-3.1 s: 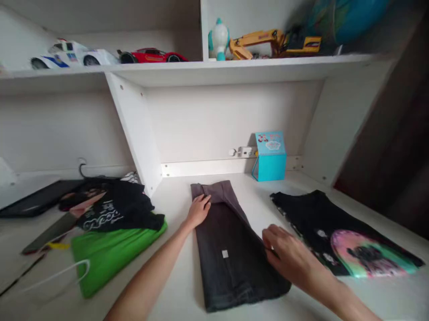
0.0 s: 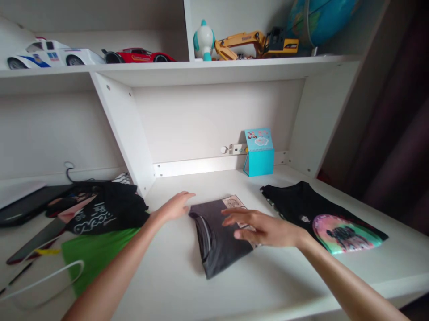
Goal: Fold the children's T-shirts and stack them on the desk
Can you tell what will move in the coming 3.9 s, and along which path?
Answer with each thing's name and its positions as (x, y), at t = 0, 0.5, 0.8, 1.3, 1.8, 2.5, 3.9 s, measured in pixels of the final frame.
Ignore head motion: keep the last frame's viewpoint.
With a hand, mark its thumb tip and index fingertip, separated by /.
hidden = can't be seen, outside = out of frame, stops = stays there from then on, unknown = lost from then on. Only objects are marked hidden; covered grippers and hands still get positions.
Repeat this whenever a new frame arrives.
dark gray T-shirt with beige print: (225, 234) (226, 231) (230, 233) (254, 220) (316, 202) (309, 212) (320, 219)
black T-shirt with white lettering: (111, 210) (111, 210) (111, 210) (111, 210) (111, 210) (105, 211) (221, 199)
left hand: (195, 206)/(201, 198) (204, 230)/(208, 225) (205, 223)/(205, 215) (231, 219)/(226, 202) (293, 204)/(282, 191) (144, 190)/(141, 182) (204, 173)/(205, 172)
right hand: (236, 235)/(224, 226) (249, 231)/(248, 235) (251, 219)/(253, 218) (275, 203)/(271, 198) (338, 189)/(335, 184) (288, 195)/(285, 192) (243, 163)/(245, 167)

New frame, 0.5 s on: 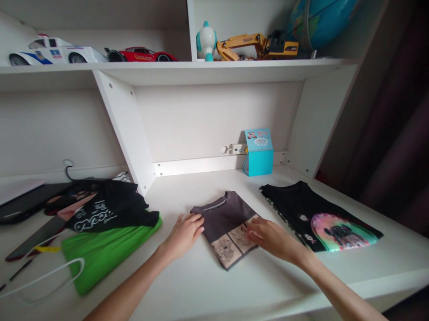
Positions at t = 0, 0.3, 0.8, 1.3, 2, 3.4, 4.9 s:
dark gray T-shirt with beige print: (227, 228) (230, 230) (254, 217) (314, 201) (307, 211) (319, 212) (319, 212)
black T-shirt with white lettering: (114, 210) (114, 210) (114, 210) (114, 210) (105, 208) (222, 195) (228, 217)
left hand: (204, 228)/(208, 223) (205, 222)/(205, 214) (231, 217)/(226, 200) (291, 203)/(280, 190) (144, 188)/(141, 180) (205, 171)/(206, 170) (223, 153)/(231, 148)
right hand: (248, 229)/(248, 233) (250, 218)/(252, 217) (274, 202)/(270, 197) (334, 189)/(332, 184) (287, 194)/(283, 192) (244, 161)/(246, 166) (214, 186)/(227, 147)

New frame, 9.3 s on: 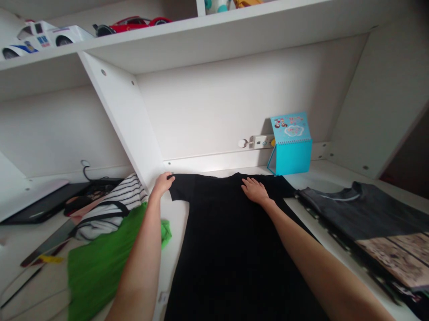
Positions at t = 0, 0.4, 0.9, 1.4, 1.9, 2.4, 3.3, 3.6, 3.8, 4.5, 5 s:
black T-shirt with white lettering: (231, 245) (231, 246) (234, 246) (234, 243) (241, 246) (247, 251) (260, 253) (270, 252) (273, 249) (270, 251) (260, 251)
left hand: (174, 180)/(174, 179) (203, 182)/(200, 177) (216, 190)/(210, 183) (216, 190)/(208, 183) (215, 190)/(208, 183) (193, 191)/(189, 186) (177, 183)/(180, 177) (212, 169)/(211, 161) (226, 175)/(225, 167) (230, 195)/(224, 186) unknown

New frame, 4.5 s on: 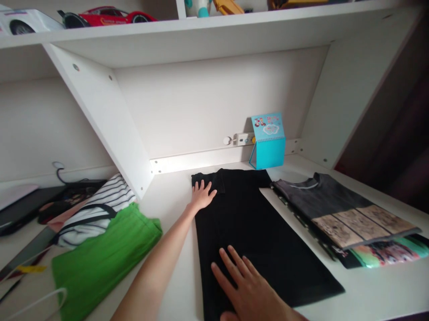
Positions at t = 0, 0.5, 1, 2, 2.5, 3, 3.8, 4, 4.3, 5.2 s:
black T-shirt with white lettering: (249, 236) (243, 237) (243, 239) (244, 240) (231, 244) (230, 243) (227, 243) (228, 243) (227, 238) (226, 234)
right hand: outside/(212, 271) (251, 181)/(254, 180) (256, 179)/(261, 176) (254, 173)/(254, 173) (202, 183)/(200, 179) (282, 257)/(283, 243) (253, 253)/(239, 234) (246, 232)/(236, 226) (237, 176)/(232, 175) (224, 171)/(226, 167)

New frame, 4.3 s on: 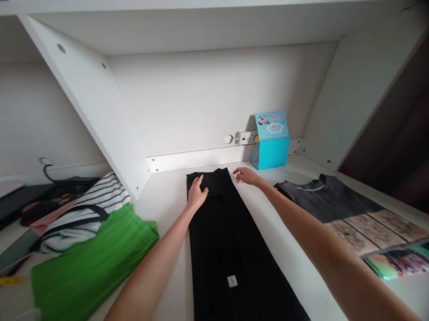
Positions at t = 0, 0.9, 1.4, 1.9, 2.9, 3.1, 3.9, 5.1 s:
black T-shirt with white lettering: (228, 243) (227, 237) (228, 238) (230, 237) (227, 237) (231, 240) (229, 251) (224, 230)
left hand: (206, 188)/(204, 175) (205, 190)/(201, 176) (206, 190)/(209, 182) (212, 190)/(208, 181) (213, 190)/(207, 181) (213, 190)/(207, 181) outside/(233, 251) (200, 201)/(197, 199)
right hand: (238, 176)/(233, 175) (225, 170)/(227, 167) (214, 181)/(217, 174) (218, 169)/(220, 168) (198, 170)/(196, 168) (209, 187)/(207, 181) outside/(263, 297) (237, 193)/(235, 192)

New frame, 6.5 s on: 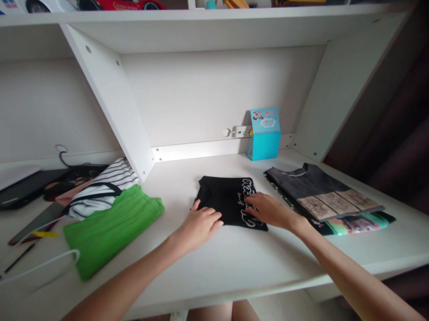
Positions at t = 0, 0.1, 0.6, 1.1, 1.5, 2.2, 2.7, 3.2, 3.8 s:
black T-shirt with white lettering: (229, 202) (230, 206) (234, 216) (241, 217) (367, 182) (318, 192) (298, 196) stops
green T-shirt: (111, 228) (111, 228) (111, 228) (111, 228) (111, 228) (111, 228) (116, 227) (177, 195) (212, 205)
left hand: (221, 223)/(223, 221) (212, 213)/(214, 212) (210, 209)/(204, 196) (213, 210)/(211, 196) (285, 183)/(274, 160) (268, 208)/(264, 187) (140, 208)/(156, 199) (168, 176)/(171, 177) (216, 173)/(216, 166)
right hand: (246, 211)/(244, 208) (245, 220)/(245, 218) (243, 206)/(243, 192) (250, 200)/(250, 198) (323, 165)/(325, 157) unknown

